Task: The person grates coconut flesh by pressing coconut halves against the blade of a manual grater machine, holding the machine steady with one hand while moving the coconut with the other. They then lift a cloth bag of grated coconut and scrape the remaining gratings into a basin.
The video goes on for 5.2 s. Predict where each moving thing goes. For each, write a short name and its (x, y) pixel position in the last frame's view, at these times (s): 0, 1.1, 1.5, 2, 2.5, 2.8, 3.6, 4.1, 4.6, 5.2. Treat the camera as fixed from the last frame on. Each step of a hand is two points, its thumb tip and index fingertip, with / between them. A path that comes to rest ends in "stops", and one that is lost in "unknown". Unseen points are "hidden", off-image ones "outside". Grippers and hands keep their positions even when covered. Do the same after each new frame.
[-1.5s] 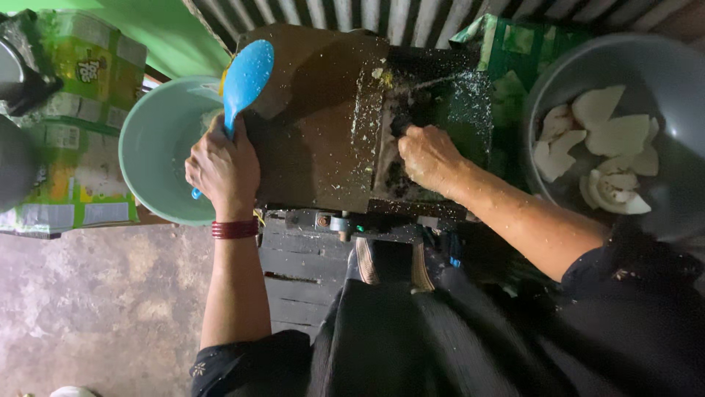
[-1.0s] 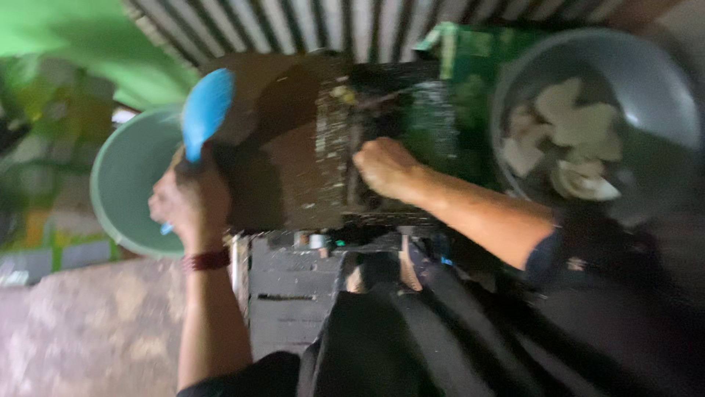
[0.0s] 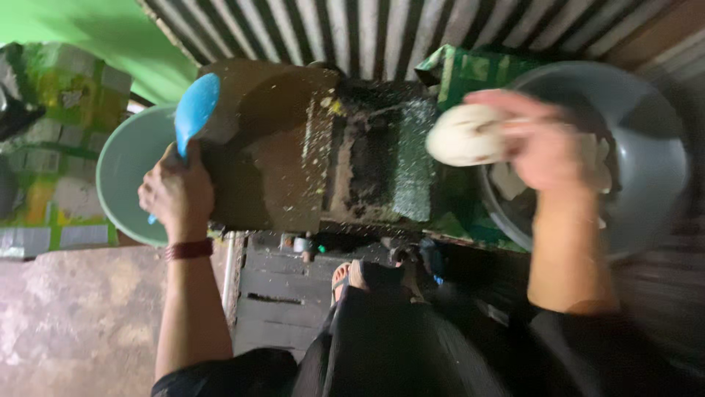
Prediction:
blue plastic spoon: (189, 125) (205, 124) (204, 123) (207, 125) (206, 122) (206, 123) (204, 120) (205, 123) (206, 126) (201, 128)
left hand: (194, 143)/(183, 147) (203, 142)/(197, 145) (203, 139)/(195, 144) (207, 143)/(197, 142) (204, 142)/(197, 144) (205, 142)/(195, 143) (204, 139)/(195, 141) (204, 142)/(194, 143) (205, 146)/(199, 150) (202, 150)/(193, 156)
right hand: (505, 135)/(480, 100) (380, 160)/(383, 138) (384, 162)/(386, 149) (382, 163)/(384, 163) (383, 166)/(386, 159) (380, 168)/(384, 166) (384, 167)/(387, 166) (383, 160)/(381, 157) (383, 165)/(386, 167) (364, 184)/(367, 183)

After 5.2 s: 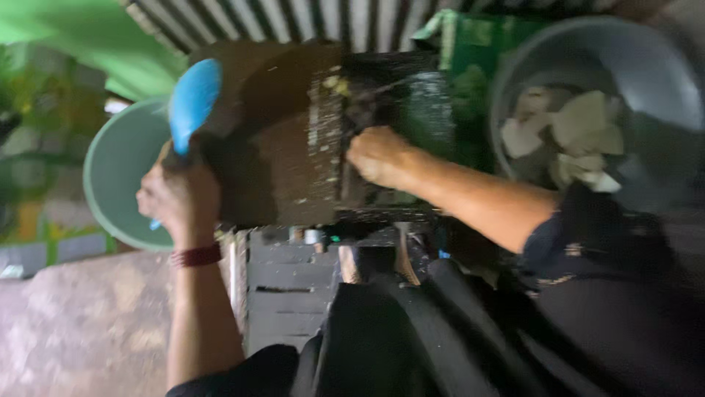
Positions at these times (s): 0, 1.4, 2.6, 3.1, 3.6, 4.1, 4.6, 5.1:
large white coconut piece: (579, 119) (367, 127) (363, 127) (366, 129) hidden hidden hidden hidden
left hand: (193, 142)/(184, 150) (189, 132)/(180, 135) (192, 132)/(182, 134) (195, 134)/(185, 137) stops
right hand: (366, 164)/(368, 163) (383, 148)/(375, 110) (389, 133)/(388, 125) (386, 140)/(389, 140) (385, 157)/(390, 147) (381, 171)/(383, 163) (385, 162)/(385, 155) (391, 167)/(396, 160)

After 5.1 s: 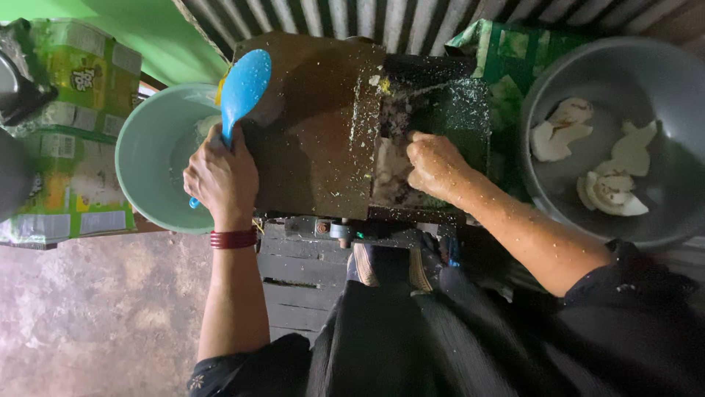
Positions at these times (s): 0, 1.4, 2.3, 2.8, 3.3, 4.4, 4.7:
blue plastic spoon: (237, 105) (236, 103) (224, 112) (207, 119) (225, 101) (234, 100) (236, 102)
notched white coconut piece: (557, 141) (557, 141) (557, 141) (557, 136) (433, 129) hidden hidden
left hand: (235, 125)/(226, 128) (236, 125)/(225, 130) (231, 129)/(219, 146) (216, 134)/(206, 145) (227, 120)/(217, 130) (233, 121)/(224, 127) (235, 123)/(223, 125)
right hand: (419, 173)/(425, 166) (411, 171)/(412, 174) (384, 171)/(386, 173) (538, 130)/(548, 107) (450, 140)/(449, 87) (424, 157)/(425, 149) (418, 146)/(425, 146)

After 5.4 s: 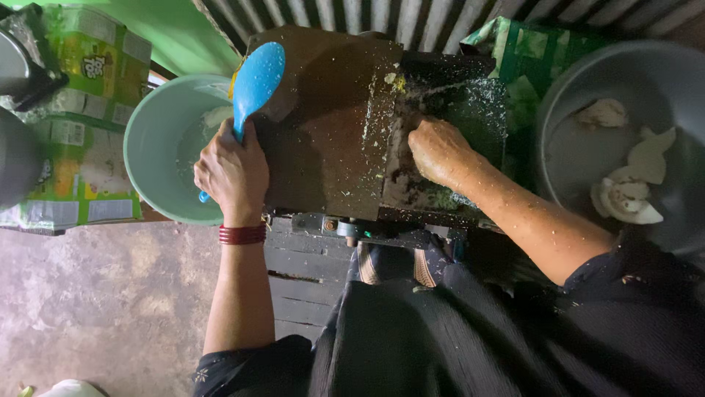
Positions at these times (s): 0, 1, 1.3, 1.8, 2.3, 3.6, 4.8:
blue plastic spoon: (249, 99) (248, 97) (250, 100) (228, 110) (215, 116) (249, 94) (248, 95)
brown-flecked coconut piece: (603, 114) (603, 114) (603, 114) (603, 114) (577, 132) (408, 131) hidden
left hand: (247, 121)/(237, 122) (247, 119)/(238, 126) (248, 121)/(239, 127) (232, 130)/(223, 140) (222, 133)/(216, 141) (248, 116)/(235, 118) (246, 116)/(233, 121)
right hand: (426, 151)/(429, 156) (426, 151)/(430, 158) (423, 153)/(424, 156) (412, 149)/(413, 150) (600, 139)/(601, 132) (427, 149)/(430, 145) (421, 153)/(423, 149)

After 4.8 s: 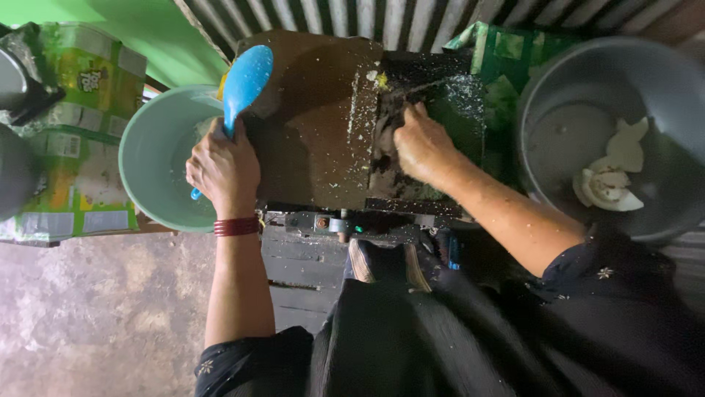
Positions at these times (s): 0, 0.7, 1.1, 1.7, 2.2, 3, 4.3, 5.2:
blue plastic spoon: (239, 99) (237, 100) (238, 101) (238, 100) (242, 104) (240, 101) (208, 113) (232, 96)
small speckled coconut piece: (610, 181) (610, 181) (610, 181) (610, 181) (610, 181) (610, 181) (584, 192) hidden
left hand: (238, 119)/(225, 125) (237, 121)/(229, 129) (237, 122)/(227, 128) (236, 119)/(227, 125) (240, 122)/(231, 128) (238, 120)/(229, 128) (212, 138)/(205, 152) (234, 116)/(225, 128)
right hand: (408, 152)/(409, 148) (406, 165)/(409, 160) (410, 144)/(412, 142) (414, 149)/(418, 147) (409, 146)/(410, 145) (405, 148)/(404, 149) (561, 189)/(553, 178) (554, 194)/(558, 207)

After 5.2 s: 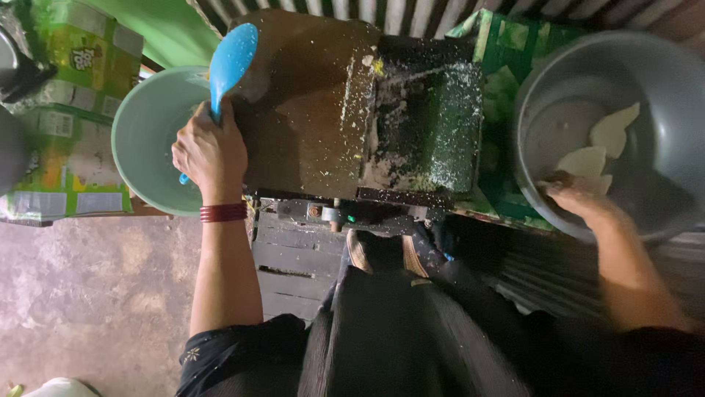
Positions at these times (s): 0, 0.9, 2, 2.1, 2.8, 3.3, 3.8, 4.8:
curved white coconut piece: (582, 164) (582, 164) (582, 164) (582, 164) (581, 135) (404, 128) (398, 133) (398, 125)
right hand: (553, 190)/(557, 204) (424, 151)/(411, 141) (417, 148)/(406, 135) (410, 145)/(406, 132) (582, 139)/(595, 103) (410, 148)/(419, 97) (413, 159)/(414, 130) (416, 147)/(416, 116)

